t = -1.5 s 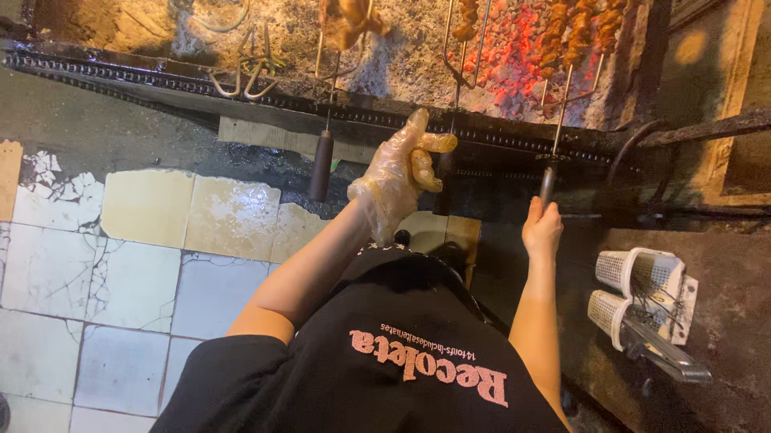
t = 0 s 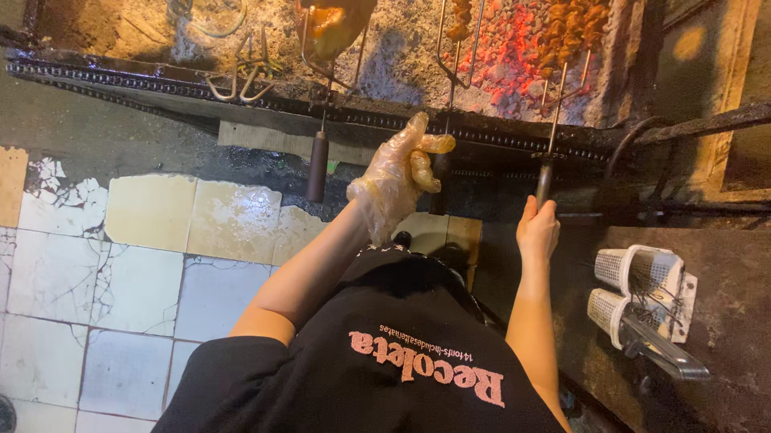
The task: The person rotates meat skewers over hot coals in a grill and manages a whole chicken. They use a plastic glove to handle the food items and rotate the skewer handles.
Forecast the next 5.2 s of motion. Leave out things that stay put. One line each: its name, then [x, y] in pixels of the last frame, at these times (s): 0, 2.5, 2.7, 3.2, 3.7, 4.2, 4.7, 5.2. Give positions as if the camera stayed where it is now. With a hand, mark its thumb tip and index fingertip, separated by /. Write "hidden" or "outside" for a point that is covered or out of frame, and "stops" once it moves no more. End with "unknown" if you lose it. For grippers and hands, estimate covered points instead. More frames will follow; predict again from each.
three-pronged meat skewer with silver handle: [564, 82] [574, 26] [602, 43] [610, 32] [608, 39] [614, 34] [612, 36] [610, 51]
greasy clear plastic glove: [398, 176] [367, 169] [376, 181] [371, 174] [380, 178] [385, 163] [390, 180] [377, 187]
left hand: [419, 115]/[443, 142] [369, 109]/[407, 122] [383, 114]/[419, 133] [377, 108]/[393, 121] [385, 115]/[400, 128] [412, 119]/[416, 100] [412, 136]/[427, 124] [399, 141]/[417, 132]
right hand: [532, 197]/[537, 210] [559, 179]/[577, 184] [565, 189]/[581, 199] [579, 171]/[561, 194] [568, 176]/[572, 193] [571, 182]/[578, 200] [569, 176]/[576, 194] [579, 174]/[563, 196]

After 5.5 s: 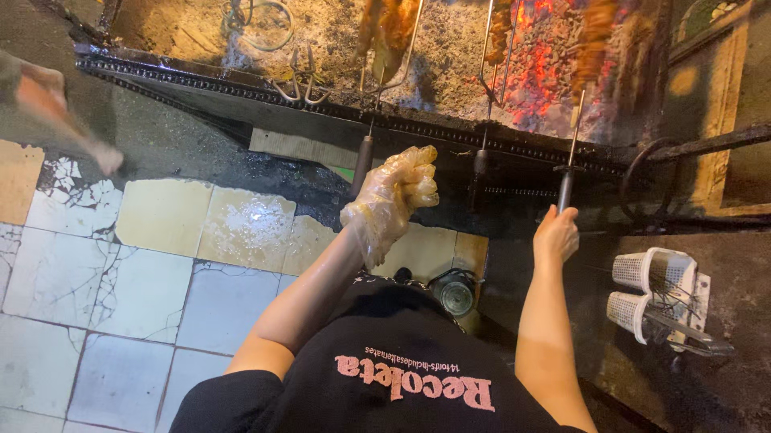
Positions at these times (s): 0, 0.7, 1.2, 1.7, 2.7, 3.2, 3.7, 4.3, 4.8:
three-pronged meat skewer with silver handle: [583, 91] [581, 99] [582, 97] [579, 101] [583, 102] [584, 99] [585, 101] [579, 110] [579, 117]
greasy clear plastic glove: [389, 201] [388, 205] [392, 206] [390, 206] [388, 210] [388, 212] [392, 211] [411, 200] [434, 190]
left hand: [409, 158]/[425, 154] [408, 160]/[424, 158] [411, 159]/[429, 159] [408, 162]/[425, 163] [407, 163]/[422, 165] [408, 165]/[423, 167] [412, 168]/[426, 167] [437, 161]/[443, 156] [466, 169]/[466, 167]
right hand: [554, 206]/[560, 218] [556, 213]/[563, 219] [551, 206]/[550, 221] [549, 204]/[554, 220] [555, 214]/[565, 221] [556, 214]/[565, 222] [557, 214]/[566, 223] [555, 206]/[551, 216] [569, 193]/[579, 196]

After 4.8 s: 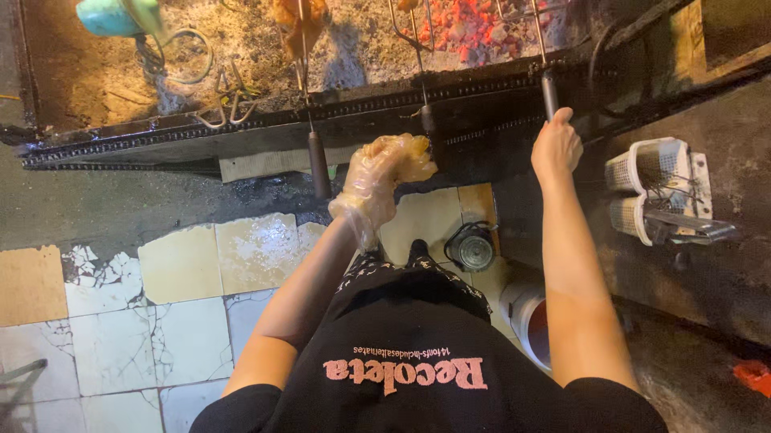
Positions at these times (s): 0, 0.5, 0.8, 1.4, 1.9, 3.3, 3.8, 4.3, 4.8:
three-pronged meat skewer with silver handle: [538, 30] [525, 25] [524, 8] stops
greasy clear plastic glove: [379, 178] [364, 180] [393, 151] [374, 151] [336, 169] [459, 186] [421, 141] [348, 189] [393, 262]
left hand: [403, 145]/[407, 142] [379, 121]/[384, 150] [379, 104]/[405, 88] [369, 114]/[379, 99] [344, 129]/[352, 110] [167, 22]/outside [142, 39]/[121, 10] [172, 175]/[188, 165] [321, 320]/[343, 296]
right hand: [548, 121]/[561, 121] [524, 115]/[545, 112] [458, 172]/[491, 135] [376, 231]/[390, 184] [336, 236]/[351, 189] [458, 187]/[486, 186] [411, 152]/[439, 150] [367, 198]/[375, 189] [379, 279]/[395, 259]

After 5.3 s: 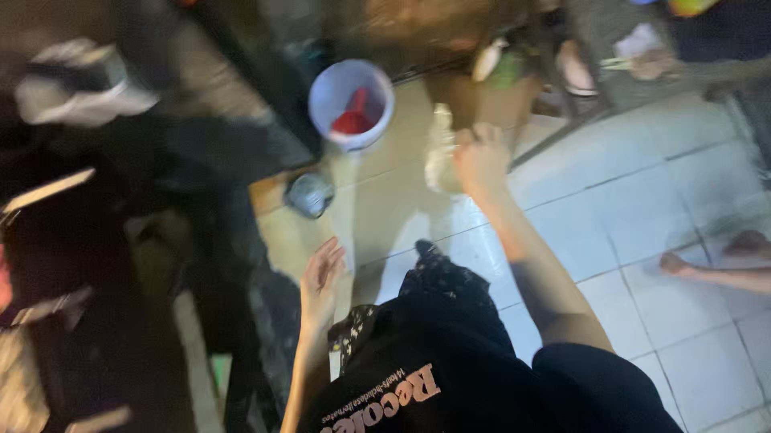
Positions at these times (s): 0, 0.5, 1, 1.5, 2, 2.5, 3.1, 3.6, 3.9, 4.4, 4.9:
greasy clear plastic glove: [446, 150] [625, 126] [672, 82] [607, 133] hidden hidden hidden hidden hidden hidden hidden
left hand: [340, 262]/[335, 242] [367, 274]/[357, 259] [336, 265]/[325, 252] [330, 267]/[318, 251] [275, 220]/[285, 196] [36, 365]/[1, 288] outside outside outside outside outside
right hand: [459, 152]/[466, 143] [637, 131]/[644, 131] [694, 96]/[694, 89] [607, 152]/[616, 140] [295, 245]/[283, 209] [73, 333]/[23, 293] outside outside outside outside outside

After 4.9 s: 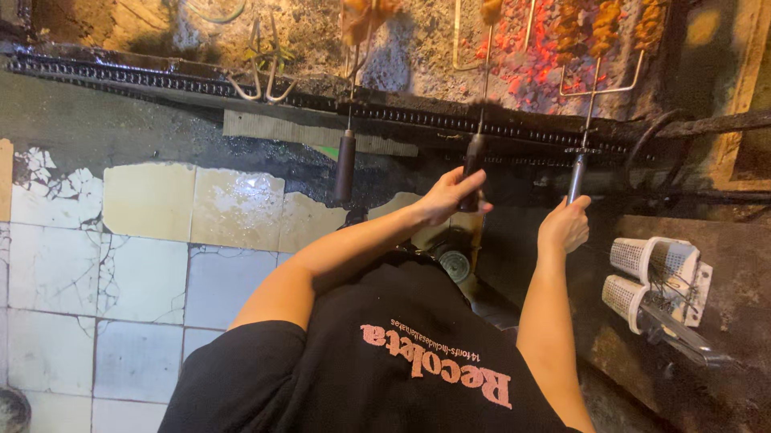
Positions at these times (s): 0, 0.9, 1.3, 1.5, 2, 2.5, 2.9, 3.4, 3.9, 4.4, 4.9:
three-pronged meat skewer with silver handle: [596, 75] [596, 92] [602, 88] [602, 83] [627, 46] [603, 49] [615, 62] [619, 43] [611, 54] [608, 54] [603, 61]
meat skewer fork with black handle: [488, 58] [480, 87] [468, 78] stops
whole chicken on a spit with brown handle: [361, 26] [361, 26] [361, 26] [362, 39] outside outside outside outside outside [355, 22] [355, 22]
left hand: [479, 173]/[479, 182] [467, 180]/[468, 196] [396, 175]/[410, 186] [317, 165]/[352, 176] [372, 172]/[349, 155] [375, 160]/[356, 143] [369, 146]/[354, 136] [358, 142]/[336, 127] [304, 161]/[345, 164] [304, 188]/[332, 191] [325, 192]/[340, 198]
right hand: [567, 197]/[574, 205] [569, 199]/[577, 209] [562, 196]/[565, 209] [561, 197]/[569, 207] [579, 210]/[589, 216] [562, 199]/[573, 205] [570, 196]/[580, 204] [577, 182]/[583, 191] [557, 186]/[557, 192] [562, 182]/[569, 193] [569, 191]/[579, 199]

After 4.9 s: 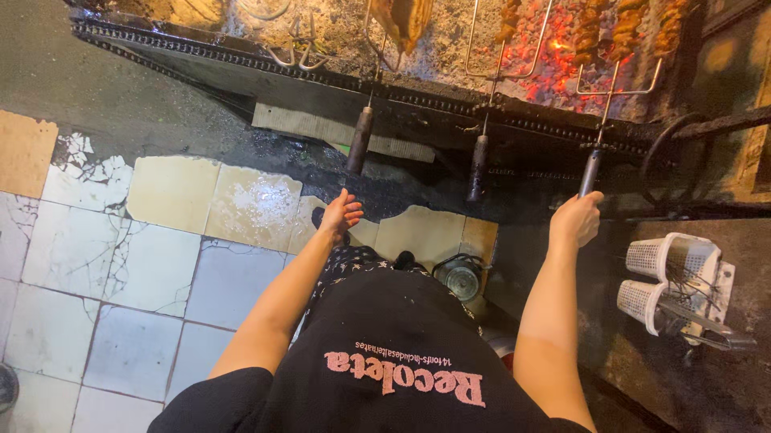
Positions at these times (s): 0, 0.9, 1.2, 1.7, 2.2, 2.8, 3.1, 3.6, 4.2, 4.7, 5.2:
left hand: [345, 183]/[358, 192] [337, 159]/[361, 165] [355, 172]/[379, 182] [391, 188]/[401, 197] [393, 192]/[400, 199] [393, 193]/[399, 200] [391, 193]/[398, 199] [391, 194]/[397, 200] [389, 188]/[396, 195] [353, 137]/[375, 150] [382, 146]/[377, 152]
right hand: [580, 194]/[588, 202] [565, 187]/[573, 196] [577, 189]/[591, 198] [584, 182]/[586, 198] [582, 180]/[586, 198] [583, 180]/[587, 197] [583, 180]/[585, 197] [585, 179]/[587, 196] [584, 186]/[604, 184] [585, 180]/[578, 188] [582, 191]/[587, 197]

